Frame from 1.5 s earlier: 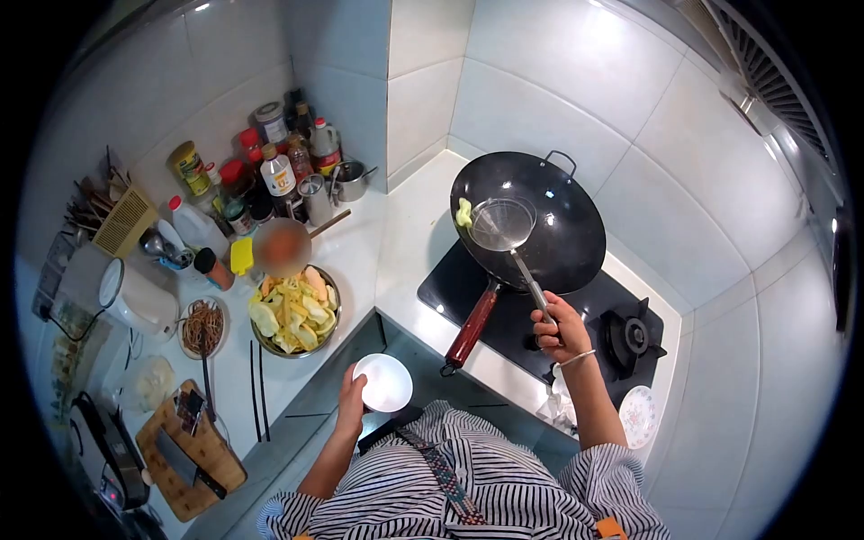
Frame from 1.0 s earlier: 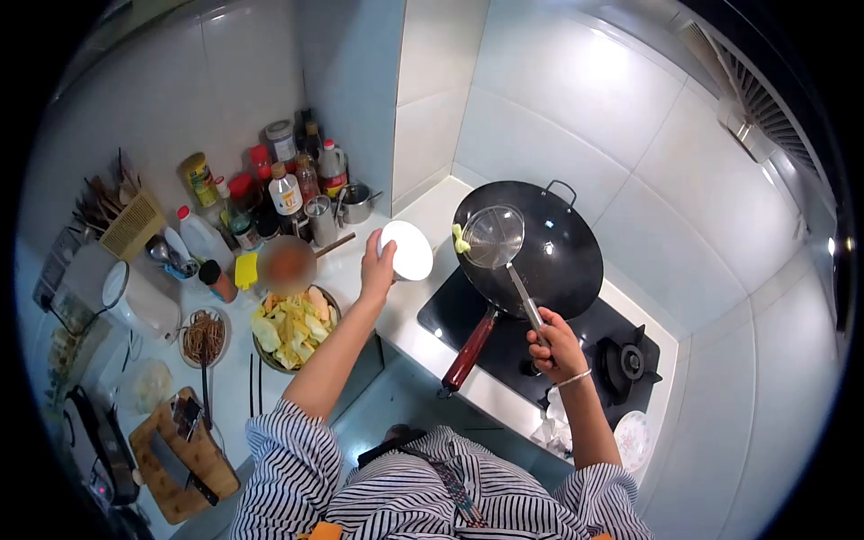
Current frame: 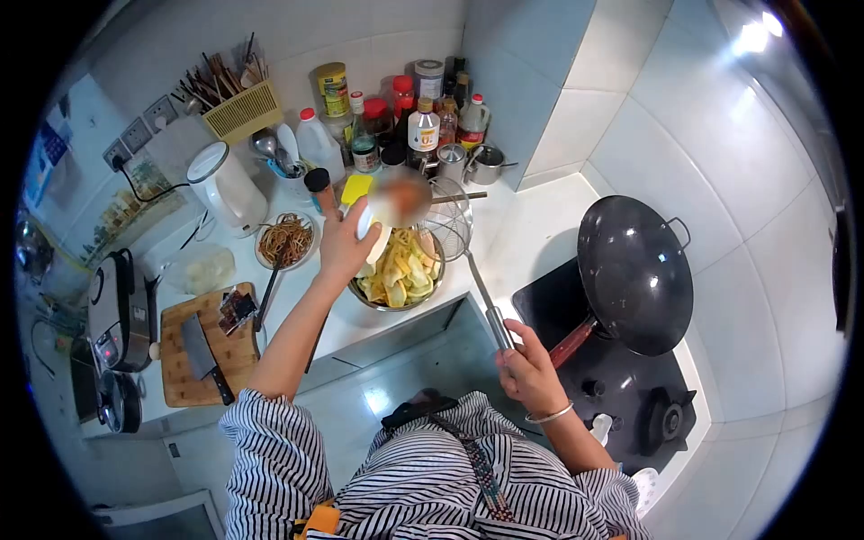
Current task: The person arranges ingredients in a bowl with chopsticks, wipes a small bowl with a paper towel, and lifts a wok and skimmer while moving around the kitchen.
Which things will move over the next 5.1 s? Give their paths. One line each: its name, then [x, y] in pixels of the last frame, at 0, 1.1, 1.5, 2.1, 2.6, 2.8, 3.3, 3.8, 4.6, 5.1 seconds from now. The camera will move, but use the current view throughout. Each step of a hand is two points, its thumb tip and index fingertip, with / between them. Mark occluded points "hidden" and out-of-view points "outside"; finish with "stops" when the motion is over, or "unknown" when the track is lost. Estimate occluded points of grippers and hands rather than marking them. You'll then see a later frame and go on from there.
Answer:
small white bowl: [374, 229] [443, 191] [507, 258] [495, 257] stops
wire skimmer with steel handle: [467, 254] [568, 234] [692, 335] [694, 346] [660, 331] [653, 330] [648, 324] [645, 322] [644, 298] [660, 303]
left hand: [378, 228]/[367, 200] [422, 186]/[416, 170] [496, 250]/[493, 245] [529, 307]/[522, 311] [575, 364]/[572, 364] [574, 363]/[573, 364] [572, 362]/[571, 364] [582, 356]/[587, 337] [592, 351]/[592, 347] [611, 363]/[603, 349]
right hand: [507, 354]/[505, 324] [583, 358]/[583, 326] [647, 426]/[658, 408] [642, 428]/[653, 414] [634, 380]/[629, 385] [642, 374]/[632, 379] [591, 387]/[602, 382] [658, 380]/[643, 384] [596, 364]/[585, 362] [610, 369]/[600, 358]

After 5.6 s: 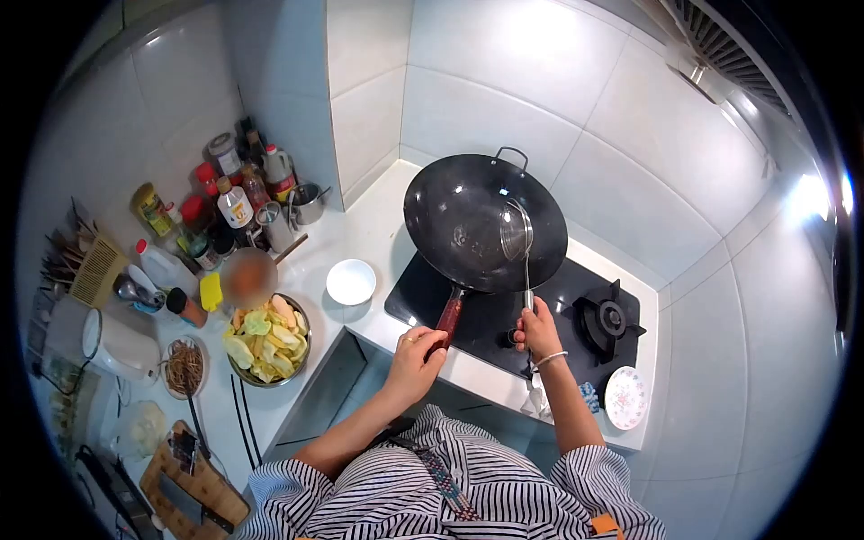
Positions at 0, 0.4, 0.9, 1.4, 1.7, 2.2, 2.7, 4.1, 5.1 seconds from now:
wire skimmer with steel handle: [525, 263] [490, 255] [465, 237] [525, 240] [533, 246] [532, 256] [527, 253] [489, 236] [455, 221]
black wok with red-brown handle: [486, 224] [486, 224] [484, 222] [483, 229] [471, 240] [450, 252] [429, 254] [413, 248] [394, 241]
left hand: [442, 353]/[442, 335] [429, 355]/[431, 339] [449, 327]/[455, 328] [454, 356]/[456, 353] [447, 382]/[453, 375] [442, 425]/[452, 414] [433, 429]/[446, 418] [419, 420]/[432, 409] [402, 422]/[418, 411]
right hand: [523, 310]/[525, 299] [492, 305]/[493, 304] [498, 287]/[492, 289] [558, 317]/[547, 306] [576, 328]/[559, 307] [587, 336]/[567, 315] [588, 343]/[567, 317] [566, 332]/[548, 308] [546, 325]/[527, 297]

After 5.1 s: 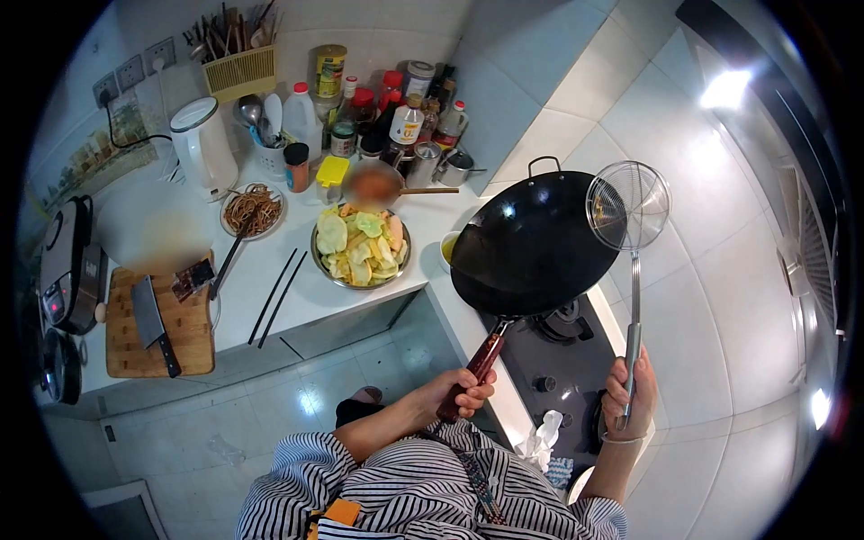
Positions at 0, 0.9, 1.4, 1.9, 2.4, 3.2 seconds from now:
wire skimmer with steel handle: [635, 254] [629, 231] [620, 223] [612, 211] [606, 201] [598, 193]
black wok with red-brown handle: [537, 244] [530, 236] [530, 232] [525, 221] [523, 216] [519, 213]
left hand: [476, 382]/[489, 381] [466, 378]/[479, 378] [461, 378]/[475, 377] [457, 376]/[474, 372] stops
right hand: [644, 360]/[636, 336] [643, 349]/[634, 321] [636, 344]/[628, 318] [631, 338]/[620, 309] [621, 331]/[615, 297] [613, 322]/[610, 290]

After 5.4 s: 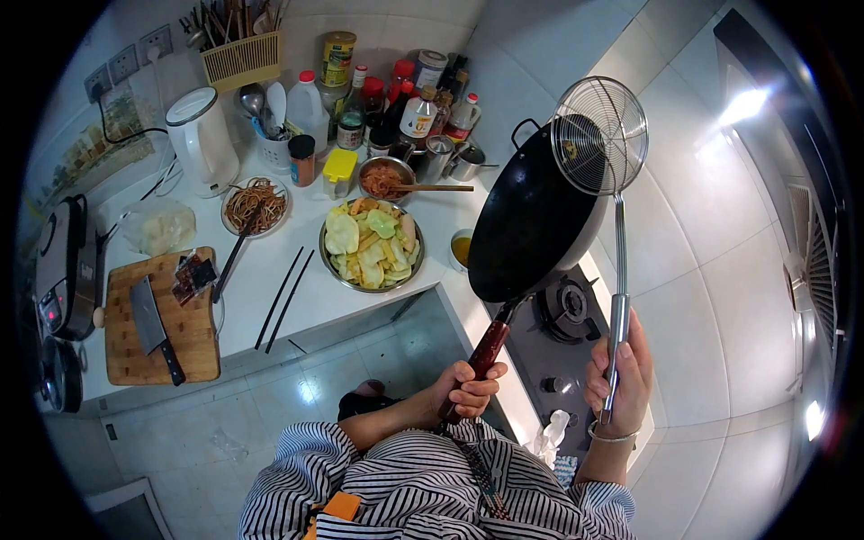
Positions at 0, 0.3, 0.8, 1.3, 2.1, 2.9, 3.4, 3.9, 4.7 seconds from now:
wire skimmer with steel handle: hidden [618, 199] [616, 197] [661, 260] [676, 346] [398, 357] hidden hidden outside
black wok with red-brown handle: [537, 212] [537, 211] [535, 210] [568, 235] [628, 301] [589, 304] stops
left hand: [468, 379]/[487, 376] [468, 376]/[487, 376] [467, 375]/[486, 374] [499, 375]/[508, 376] [560, 381]/[556, 383] [368, 439]/[379, 437] outside outside outside

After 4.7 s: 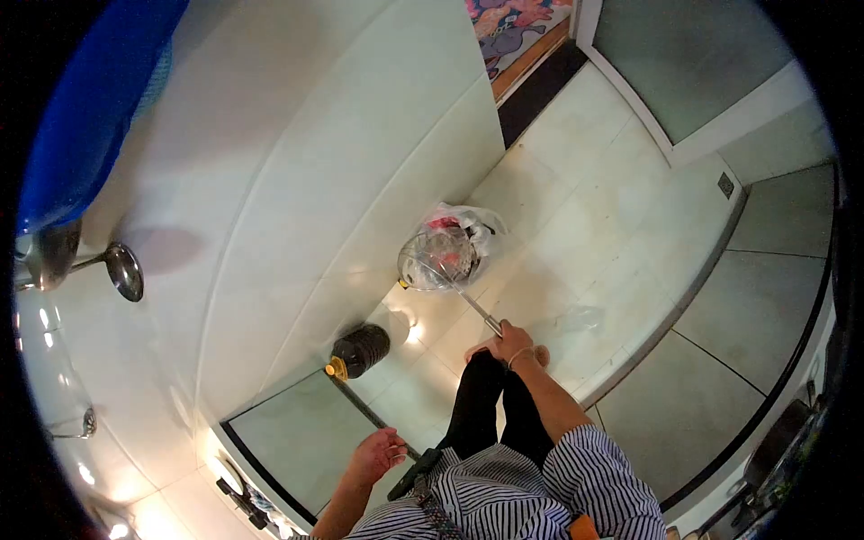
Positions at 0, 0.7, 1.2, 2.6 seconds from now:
wire skimmer with steel handle: [460, 292] [466, 311] hidden hidden
left hand: [383, 435]/[393, 431] [390, 429]/[401, 423] [468, 467]/[476, 454] [591, 523]/[595, 501]
right hand: [497, 337]/[505, 331] [519, 359]/[531, 359] [792, 383]/[788, 389] [687, 513]/[697, 496]

